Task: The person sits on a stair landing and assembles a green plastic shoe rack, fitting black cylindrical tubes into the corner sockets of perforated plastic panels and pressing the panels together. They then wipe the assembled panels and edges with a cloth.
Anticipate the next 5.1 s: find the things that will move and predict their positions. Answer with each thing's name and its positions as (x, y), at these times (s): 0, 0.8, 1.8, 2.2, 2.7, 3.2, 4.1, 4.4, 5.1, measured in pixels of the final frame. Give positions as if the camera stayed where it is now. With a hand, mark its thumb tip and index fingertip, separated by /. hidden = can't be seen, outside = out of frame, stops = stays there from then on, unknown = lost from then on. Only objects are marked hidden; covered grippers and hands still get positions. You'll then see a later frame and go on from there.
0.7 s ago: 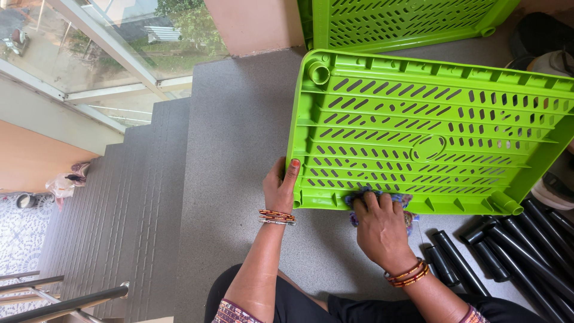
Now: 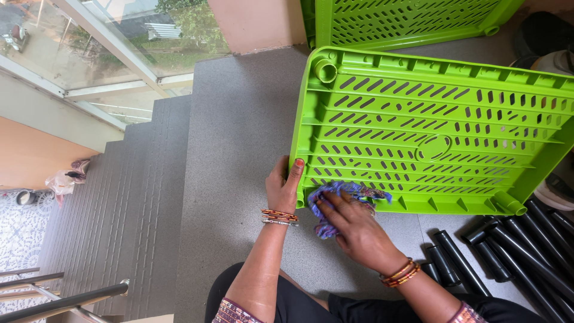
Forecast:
green perforated plastic rack panel: (432, 144) (417, 142) (404, 126) (366, 123) (374, 125) (393, 134) (369, 125) (372, 125) (372, 116)
blue-purple patterned cloth: (341, 203) (391, 198) (387, 194) (365, 194) (368, 200) (351, 216) (367, 201) (358, 201) (350, 215)
left hand: (298, 162)/(300, 165) (282, 161)/(286, 160) (318, 214)/(321, 168) (325, 187)/(313, 170) (308, 187)/(301, 157) (316, 195)/(310, 156) (298, 185)/(291, 152) (300, 186)/(293, 152) (354, 195)/(328, 157)
right hand: (338, 232)/(324, 198) (387, 219)/(377, 199) (376, 213)/(373, 198) (363, 220)/(356, 199) (352, 228)/(344, 196) (348, 235)/(360, 204) (362, 223)/(360, 194) (353, 222)/(354, 191) (355, 225)/(355, 203)

